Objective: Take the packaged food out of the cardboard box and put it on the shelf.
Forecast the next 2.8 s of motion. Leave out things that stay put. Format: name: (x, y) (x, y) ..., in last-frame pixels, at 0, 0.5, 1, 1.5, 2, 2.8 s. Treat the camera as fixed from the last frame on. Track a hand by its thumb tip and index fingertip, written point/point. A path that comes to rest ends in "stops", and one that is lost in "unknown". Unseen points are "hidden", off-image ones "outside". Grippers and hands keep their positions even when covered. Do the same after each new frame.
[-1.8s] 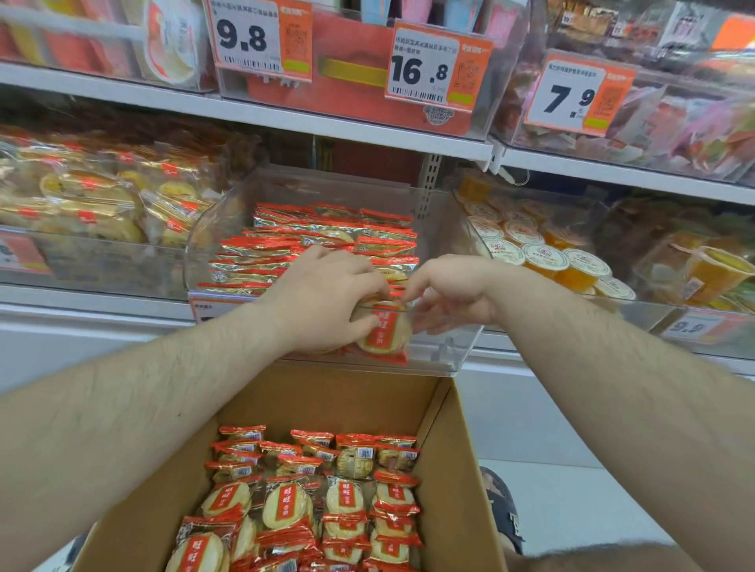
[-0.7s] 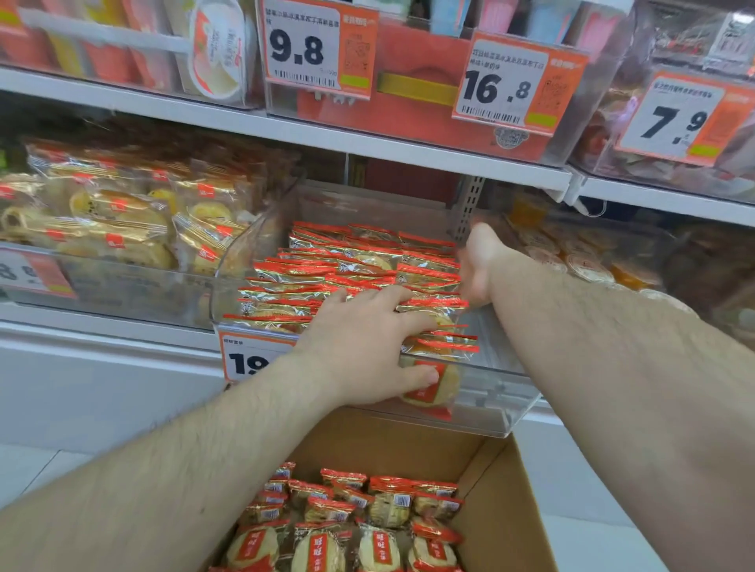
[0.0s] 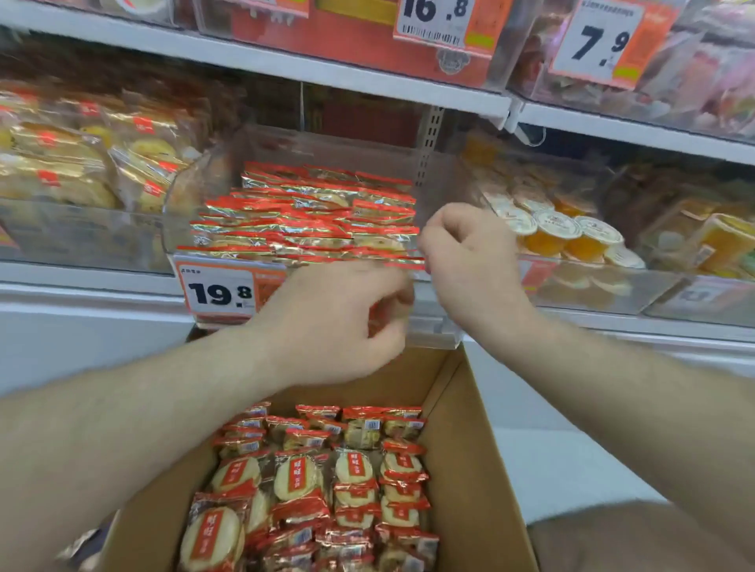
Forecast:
red-trimmed rice cracker packet: hidden hidden hidden (255, 422) (256, 416) (341, 340)
red-trimmed rice cracker packet: (297, 476) (297, 476) (297, 476) (297, 476) (302, 483) (362, 367)
left hand: (402, 321)/(406, 309) (318, 407)/(329, 398) (311, 412)/(306, 409) (259, 414)/(279, 384) (269, 362)/(283, 376) (368, 381)/(388, 300)
right hand: (428, 233)/(427, 255) (359, 422)/(363, 429) (360, 434)/(361, 434) (315, 452)/(316, 453) (307, 501)/(323, 480) (345, 417)/(367, 343)

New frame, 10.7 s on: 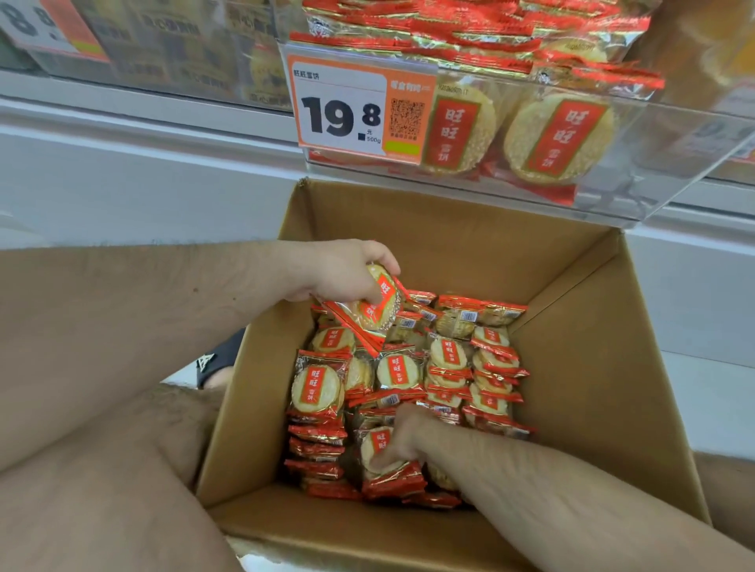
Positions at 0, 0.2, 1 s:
red-trimmed rice cracker packet: (373, 303) (381, 295) (471, 194)
red-trimmed rice cracker packet: (382, 452) (410, 439) (491, 216)
left hand: (379, 302)/(403, 273) (386, 285)/(412, 266) (509, 234)/(522, 143)
right hand: (367, 467)/(401, 421) (395, 429)/(414, 392) (500, 235)/(543, 241)

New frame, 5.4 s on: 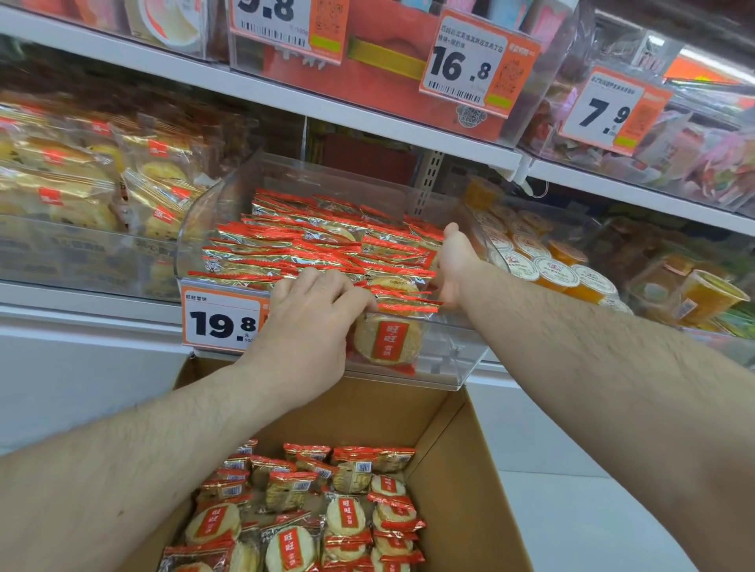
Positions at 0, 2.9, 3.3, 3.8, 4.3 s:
red-trimmed rice cracker packet: hidden (277, 475) (342, 412) (416, 394) (538, 267)
red-trimmed rice cracker packet: hidden (355, 524) (358, 427) (398, 416) (515, 285)
left hand: (342, 329)/(371, 303) (264, 471)/(306, 427) (325, 436)/(368, 367) (392, 433)/(436, 315) (406, 345)/(417, 277)
right hand: (449, 219)/(421, 257) (363, 525)/(372, 518) (370, 442)/(383, 433) (392, 450)/(404, 354) (511, 302)/(530, 284)

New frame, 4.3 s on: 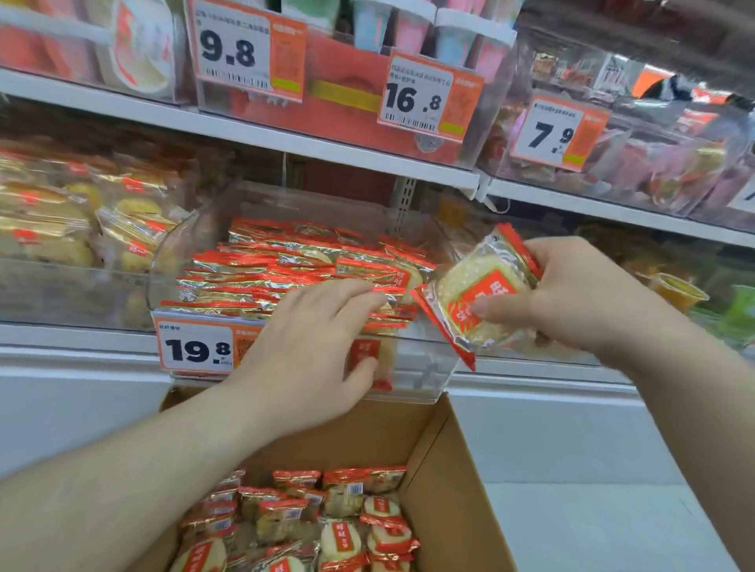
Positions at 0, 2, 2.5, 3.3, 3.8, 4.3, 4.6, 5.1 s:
red-trimmed rice cracker packet: (475, 298) (405, 279) (406, 276) (406, 276) hidden hidden hidden hidden
red-trimmed rice cracker packet: hidden hidden hidden hidden hidden (251, 510) (244, 531) (245, 540)
red-trimmed rice cracker packet: (340, 540) (340, 540) (340, 540) (340, 540) (340, 540) (340, 540) (340, 540) (325, 571)
left hand: (374, 362)/(382, 296) (342, 347)/(348, 325) (343, 346)/(349, 328) (300, 499)/(321, 488) (276, 524)/(295, 500) (250, 492)/(286, 454) (246, 512)/(277, 489) (248, 510)/(278, 492)
right hand: (467, 315)/(485, 297) (410, 268)/(413, 268) (413, 248)/(386, 280) (336, 492)/(342, 501) (343, 570)/(340, 553) (275, 545)/(283, 517) outside/(338, 542) outside/(356, 561)

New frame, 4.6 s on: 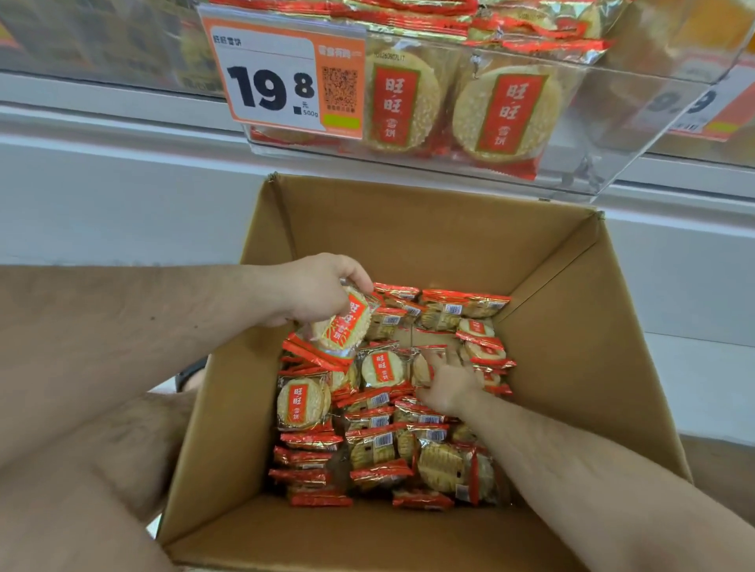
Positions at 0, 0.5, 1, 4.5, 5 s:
red-trimmed rice cracker packet: (342, 321) (343, 329) (351, 300) hidden hidden
red-trimmed rice cracker packet: (427, 368) (427, 365) (432, 329) hidden (584, 52)
left hand: (342, 305)/(372, 289) (345, 304)/(373, 293) (372, 247)/(383, 269) (489, 192)/(541, 154) unknown
right hand: (418, 389)/(425, 348) (411, 379)/(440, 365) (427, 351)/(437, 347) outside (413, 331)/(411, 332)

